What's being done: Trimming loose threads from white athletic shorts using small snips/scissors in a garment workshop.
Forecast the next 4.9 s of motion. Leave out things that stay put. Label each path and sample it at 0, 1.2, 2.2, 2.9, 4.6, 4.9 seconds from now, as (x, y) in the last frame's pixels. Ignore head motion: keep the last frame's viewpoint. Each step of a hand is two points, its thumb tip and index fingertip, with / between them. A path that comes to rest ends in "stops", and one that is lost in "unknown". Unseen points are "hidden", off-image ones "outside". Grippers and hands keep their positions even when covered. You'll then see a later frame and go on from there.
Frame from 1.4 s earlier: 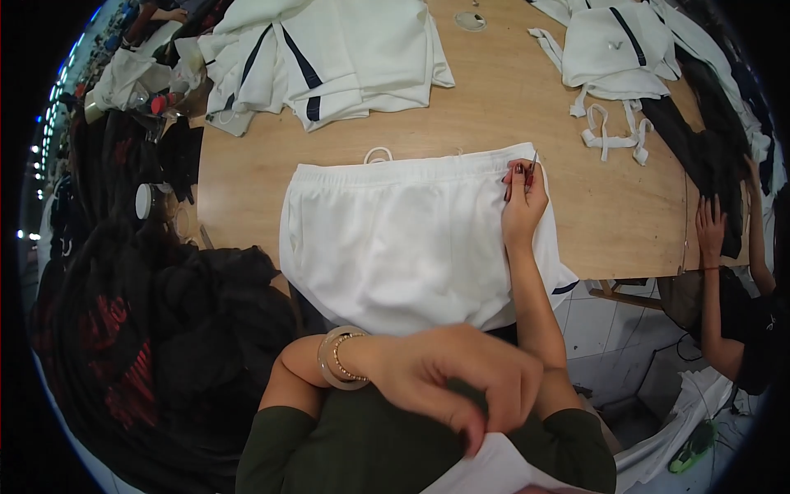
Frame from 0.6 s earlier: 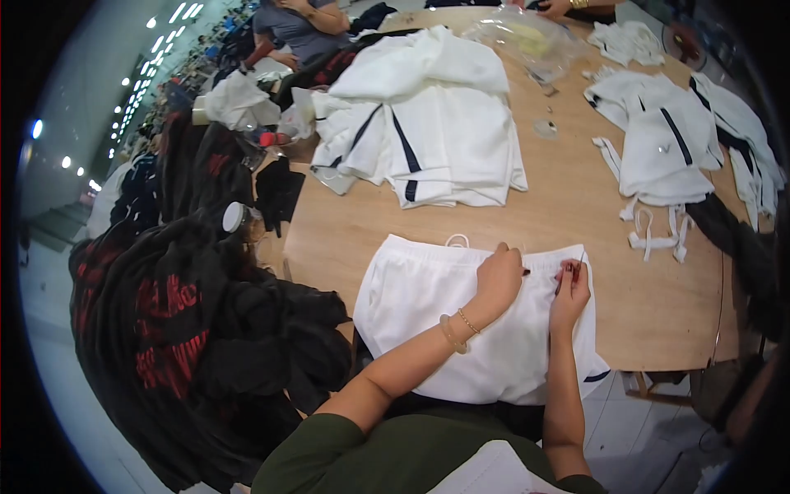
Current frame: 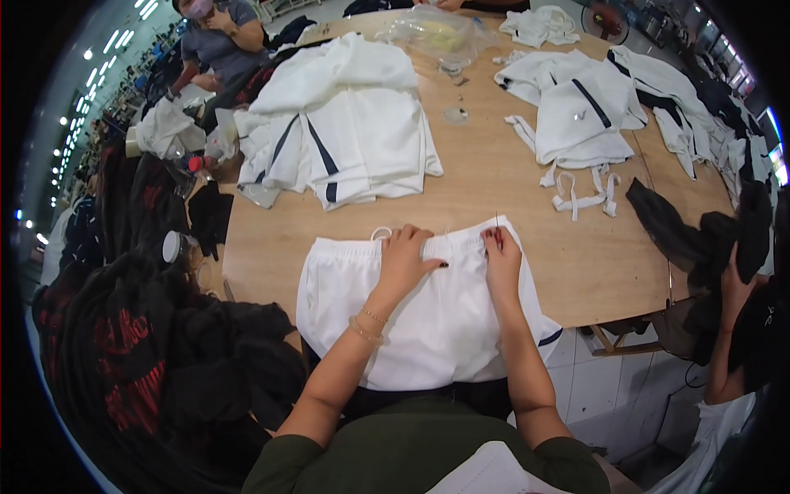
small red-handled thread snips: (499, 235) (467, 244) (467, 245) (469, 237) (462, 247) (468, 247)
left hand: (437, 255)/(424, 234) (440, 240)/(439, 224) (436, 244)/(439, 225) (434, 246)/(437, 226) (429, 239)/(433, 224) (430, 240)/(435, 224)
right hand: (487, 235)/(486, 236) (467, 248)/(473, 240) (464, 249)/(470, 243) (465, 238)/(469, 230) (456, 250)/(457, 247) (460, 247)/(460, 245)

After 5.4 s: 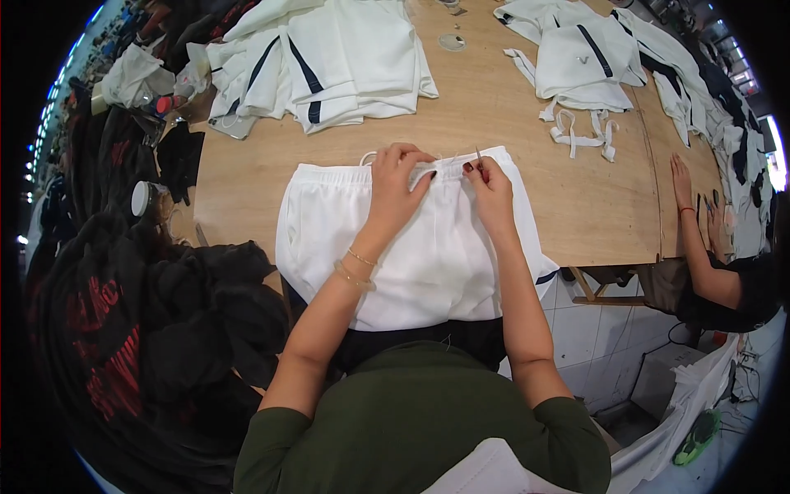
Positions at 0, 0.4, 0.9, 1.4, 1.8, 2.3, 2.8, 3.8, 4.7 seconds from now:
white athletic shorts with drawstring: (411, 241) (411, 242) (413, 241) (412, 241) (423, 235) (427, 237) (429, 237) (411, 245) (408, 243)
small red-handled thread snips: (481, 167) (493, 178) (463, 183) (460, 181) (480, 177) (469, 176) (470, 173) (479, 173) (461, 161)
left hand: (428, 173)/(430, 158) (434, 175)/(431, 171) (431, 168)/(423, 150) (425, 165)/(417, 149) (422, 177)/(421, 174) (402, 161)/(403, 161) (433, 161)/(430, 159) (379, 137)/(384, 140) (430, 156)/(428, 156)
right hand: (467, 171)/(466, 171) (491, 182)/(490, 184) (462, 188)/(474, 186) (456, 185)/(469, 183) (475, 181)/(477, 180) (465, 182)/(475, 179) (465, 180)/(477, 179) (477, 177)/(480, 175) (468, 168)/(473, 159)

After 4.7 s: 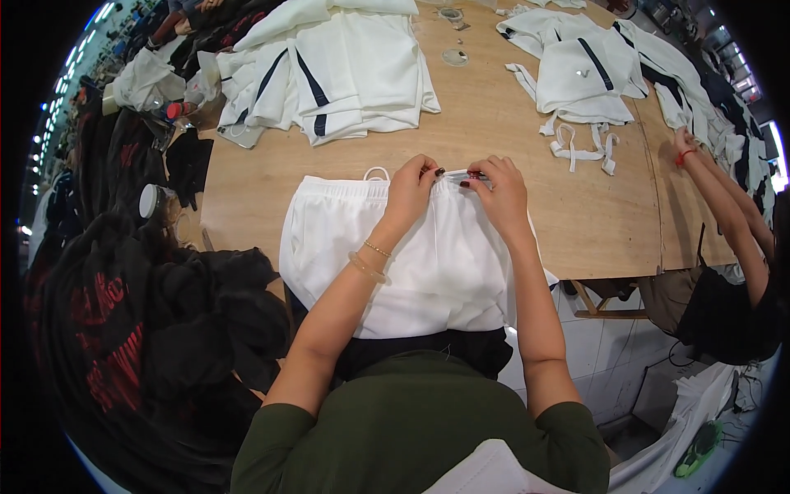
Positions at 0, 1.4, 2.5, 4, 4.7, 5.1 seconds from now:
white athletic shorts with drawstring: (411, 254) (412, 254) (415, 256) (426, 247) (415, 255) (408, 256)
small red-handled thread snips: (464, 175) (454, 179) (481, 194) hidden (518, 191) (466, 187)
clear plastic bag with yellow fruit: outside outside outside (645, 184) stops
left hand: (434, 170)/(432, 170) (426, 172)/(430, 169) (418, 193)/(421, 182) (425, 198)/(427, 188) (444, 211)/(444, 180) (428, 196)/(439, 169)
right hand: (471, 183)/(476, 174) (458, 184)/(462, 174) (475, 200)/(489, 188) (646, 207)/(643, 211) (527, 194)/(528, 194) (465, 193)/(476, 185)

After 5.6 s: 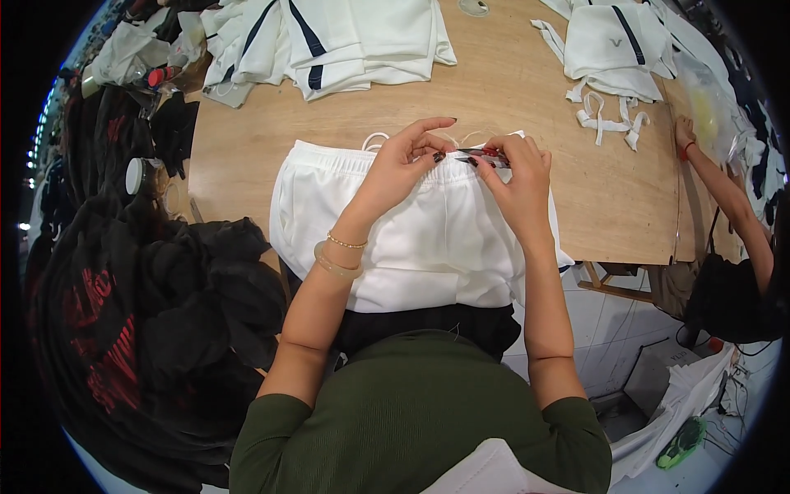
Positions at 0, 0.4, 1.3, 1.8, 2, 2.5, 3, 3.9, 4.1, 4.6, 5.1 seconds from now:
white athletic shorts with drawstring: (410, 225) (411, 225) (412, 224) (412, 224) (412, 223) (412, 223) (411, 225) (427, 229) (427, 228) (419, 226) (418, 226)
left hand: (436, 160)/(452, 126) (435, 161)/(451, 124) (437, 161)/(453, 126) (436, 162)/(451, 125) (436, 161)/(452, 124) (434, 160)/(450, 123) (433, 163)/(449, 127) (440, 163)/(450, 148) (438, 162)/(444, 154) (437, 140)/(441, 137) (438, 140)/(442, 139)

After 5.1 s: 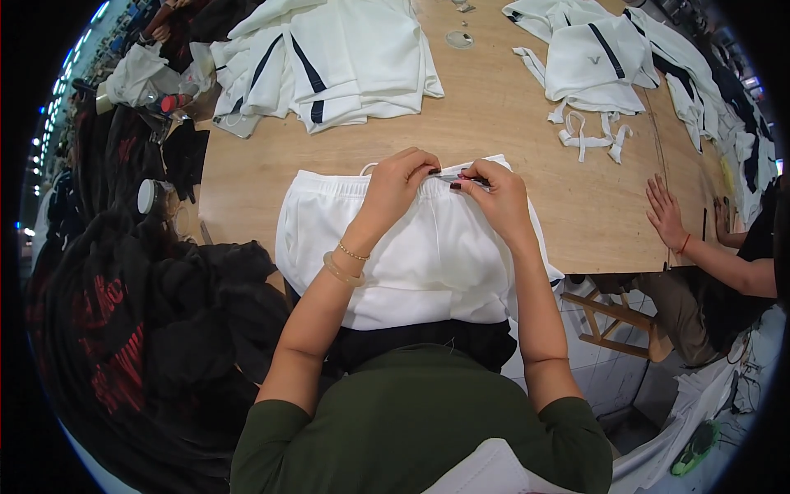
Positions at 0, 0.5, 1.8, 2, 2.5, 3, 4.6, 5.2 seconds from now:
small red-handled thread snips: (459, 178) (452, 181) (466, 179) (467, 180) (469, 180) (469, 169) (477, 161) (466, 206)
left hand: (428, 167)/(431, 166) (422, 180)/(423, 154) (428, 191)/(436, 157) (429, 191)/(436, 158) (430, 190)/(437, 157) (432, 183)/(437, 157) (424, 187)/(432, 168) (420, 189)/(431, 159)
right hand: (460, 184)/(469, 178) (445, 183)/(450, 175) (466, 192)/(470, 166) (466, 192)/(471, 167) (467, 193)/(471, 166) (465, 171)/(469, 156) (464, 169)/(465, 163) (458, 215)/(467, 198)

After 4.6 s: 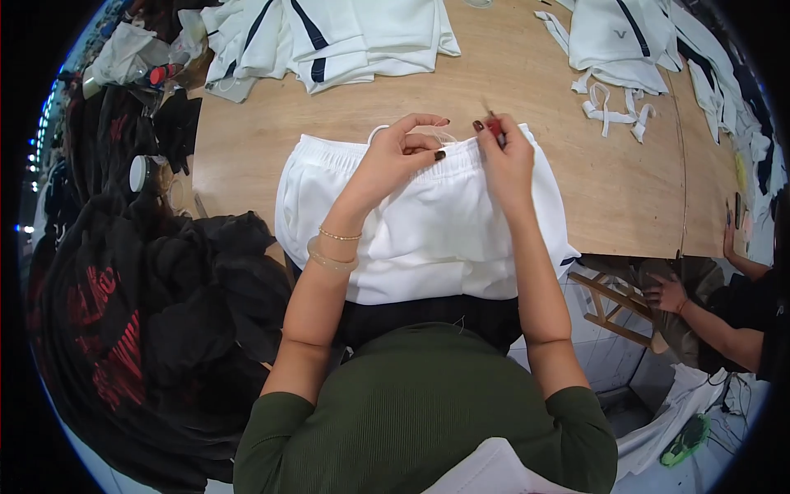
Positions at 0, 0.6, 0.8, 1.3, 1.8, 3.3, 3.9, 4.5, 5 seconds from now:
small red-handled thread snips: (495, 126) (483, 174) (482, 173) (474, 162) (511, 141) (498, 132) (513, 131) (494, 182) (484, 174)
left hand: (437, 153)/(446, 131) (432, 154)/(445, 122) (432, 155)/(445, 122) (433, 152)/(445, 125) (452, 154)/(445, 144) (408, 111)/(412, 114) (457, 164)/(467, 149) (461, 158)/(469, 145) (469, 154)/(475, 143)
right hand: (480, 135)/(482, 127) (473, 185)/(485, 167) (472, 183)/(482, 166) (468, 171)/(477, 154) (508, 153)/(514, 134) (491, 141)/(498, 133) (480, 130)/(476, 139) (487, 153)/(487, 145) (484, 145)/(486, 140)

